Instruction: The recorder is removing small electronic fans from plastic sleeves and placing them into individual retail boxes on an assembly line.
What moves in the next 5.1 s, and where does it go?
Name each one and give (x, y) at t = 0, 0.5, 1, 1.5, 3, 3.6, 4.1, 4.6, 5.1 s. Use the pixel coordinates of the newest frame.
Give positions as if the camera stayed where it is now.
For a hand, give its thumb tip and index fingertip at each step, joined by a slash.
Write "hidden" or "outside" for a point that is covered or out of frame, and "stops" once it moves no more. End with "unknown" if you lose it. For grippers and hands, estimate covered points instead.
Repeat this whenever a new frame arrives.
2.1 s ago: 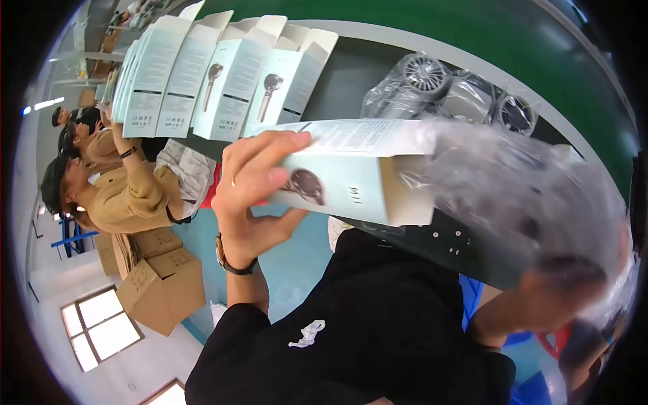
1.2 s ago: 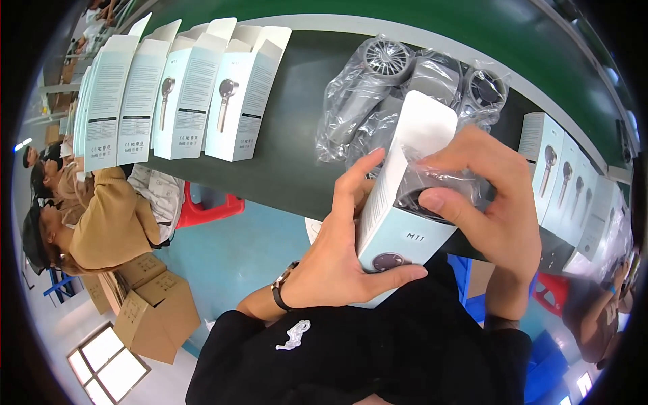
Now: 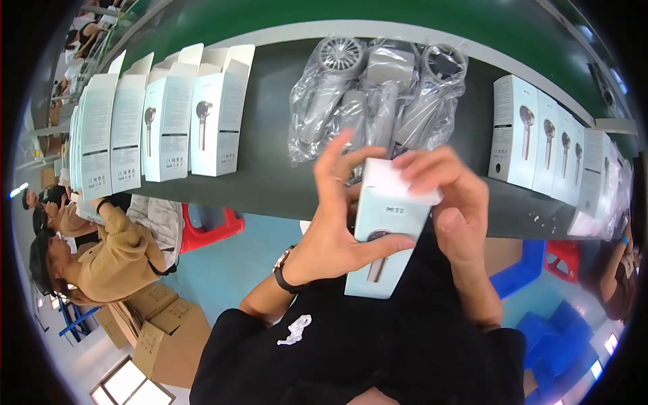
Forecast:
pale blue M11 retail box: (387, 231) (403, 239) (451, 177) (585, 155) hidden hidden hidden (589, 165) (589, 165)
pale blue M11 retail box: (218, 116) (218, 116) (218, 116) (218, 116) (298, 146) (333, 159) (333, 177) (343, 188) (360, 218)
grey fan in plastic sleeve: (433, 93) (433, 93) (433, 93) (433, 93) (522, 129) (441, 134) (385, 124) (385, 168) (367, 191)
left hand: (406, 249)/(374, 146) (422, 263)/(397, 147) (451, 167)/(406, 101) (249, 177)/(221, 156) (268, 181)/(241, 130) (306, 184)/(317, 136) (347, 241)/(289, 132) (369, 248)/(297, 132) (380, 249)/(343, 148)
right hand: (414, 228)/(424, 157) (427, 202)/(414, 182) (415, 264)/(460, 190) (579, 173)/(591, 147) (598, 151)/(580, 111) (457, 150)/(477, 63) (393, 120)/(402, 73) (369, 211)/(360, 169) (362, 234)/(357, 197)

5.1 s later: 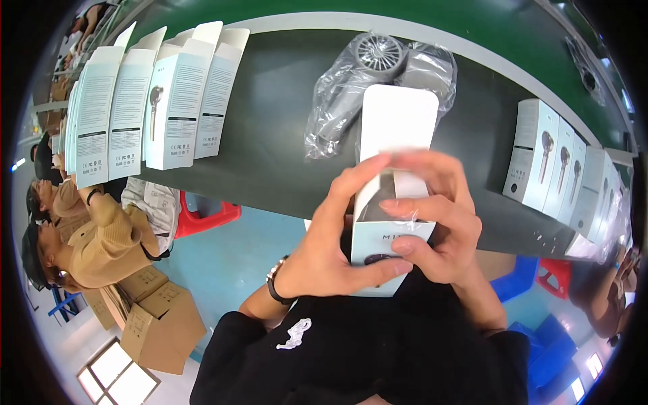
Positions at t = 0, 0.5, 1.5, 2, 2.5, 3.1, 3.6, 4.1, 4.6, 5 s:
pale blue M11 retail box: (390, 233) (401, 243) (406, 239) (571, 189) (585, 190) (581, 187) stops
pale blue M11 retail box: (174, 107) (174, 107) (174, 107) (174, 107) (174, 107) (174, 107) (174, 107) (174, 107) (199, 89) (279, 120)
grey fan in plastic sleeve: (386, 147) (386, 147) (386, 147) (386, 147) (386, 147) (380, 169) (385, 195) (424, 169) (420, 177) (484, 199)
left hand: (399, 262)/(376, 156) (417, 258)/(367, 157) (423, 260)/(418, 180) (595, 171)/(588, 123) (588, 183)/(586, 147) (273, 214)/(259, 191) (406, 229)/(412, 182) (253, 162)/(215, 134) (198, 115)/(175, 78) (240, 174)/(231, 117)
right hand: (387, 248)/(385, 209) (415, 249)/(429, 207) (430, 243)/(425, 206) (595, 274)/(602, 269) (548, 297)/(566, 308) (373, 215)/(375, 180) (442, 283)/(542, 170) (503, 198)/(508, 127) (423, 214)/(487, 123) (486, 239)/(535, 186)

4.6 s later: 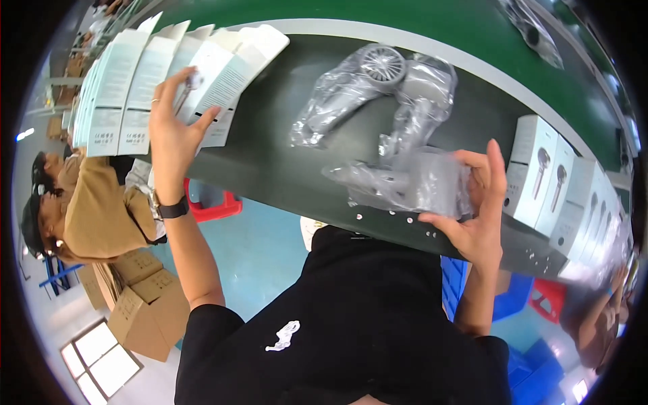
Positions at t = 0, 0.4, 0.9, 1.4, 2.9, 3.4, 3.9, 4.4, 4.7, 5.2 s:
pale blue M11 retail box: (215, 81) (286, 118) (352, 176) (378, 218) (388, 235) (403, 225) (573, 198) stops
grey fan in plastic sleeve: (415, 184) (473, 209) (456, 183) (408, 179) hidden hidden hidden hidden hidden hidden
grey fan in plastic sleeve: hidden hidden hidden hidden hidden hidden outside outside outside (449, 99)
left hand: (211, 105)/(194, 68) (245, 165)/(241, 110) (326, 196)/(344, 161) (387, 257)/(380, 171) (402, 260)/(385, 162) (423, 227)/(412, 167) (586, 167)/(580, 138) outside outside (420, 231)/(458, 176)
right hand: (416, 222)/(485, 137) (473, 250)/(527, 202) (458, 218)/(503, 153) (408, 196)/(427, 159) (408, 204)/(406, 192) (427, 245)/(450, 194) (548, 298)/(560, 300) (442, 198)/(452, 188) (461, 193)/(470, 184) (501, 152)/(471, 127)

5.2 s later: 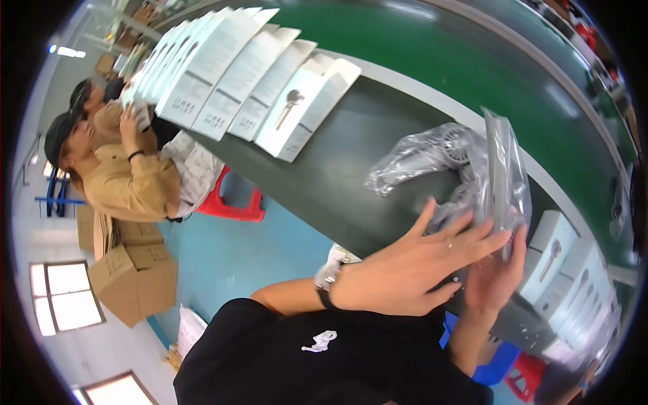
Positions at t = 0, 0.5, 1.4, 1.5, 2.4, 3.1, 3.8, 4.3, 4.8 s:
pale blue M11 retail box: (304, 109) (306, 106) (368, 213) (373, 218) (408, 272) (415, 272) (429, 280) (435, 282) (558, 279)
grey fan in plastic sleeve: (501, 187) (487, 209) (486, 290) (468, 260) (456, 232) (423, 252) hidden hidden hidden
left hand: (450, 284)/(491, 246) (307, 124)/(298, 95) (325, 230)/(306, 204) (335, 235)/(322, 216) (412, 303)/(423, 222) (418, 293)/(435, 220) (425, 311)/(443, 227) (428, 298)/(445, 240) (575, 250)/(575, 206)
right hand: (524, 234)/(506, 208) (484, 258)/(519, 234) (513, 300)/(552, 297) (492, 296)/(536, 274) (463, 240)/(471, 206) (428, 284)/(438, 263) (449, 262)/(455, 252) (447, 277)/(450, 261) (538, 378)/(546, 384)

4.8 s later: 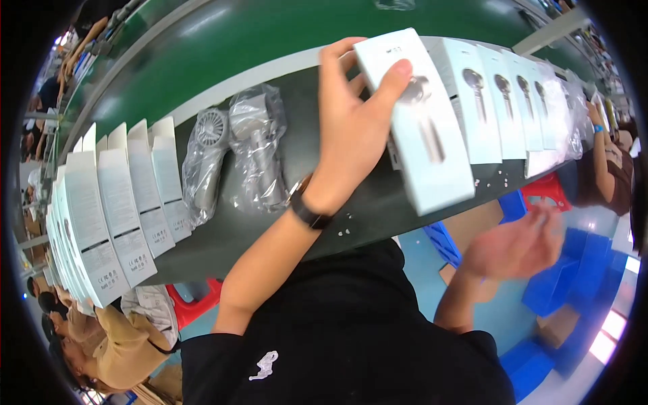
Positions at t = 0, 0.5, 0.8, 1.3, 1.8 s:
pale blue M11 retail box: (420, 122) (424, 110) (424, 112) (384, 117) hidden
left hand: (409, 74)/(366, 40) (427, 121)/(375, 88) (423, 126)/(385, 83) (373, 186)/(339, 113) (105, 281)/(69, 273)
right hand: (528, 227)/(546, 223) (535, 117)/(526, 101) (537, 113)/(528, 95) outside outside

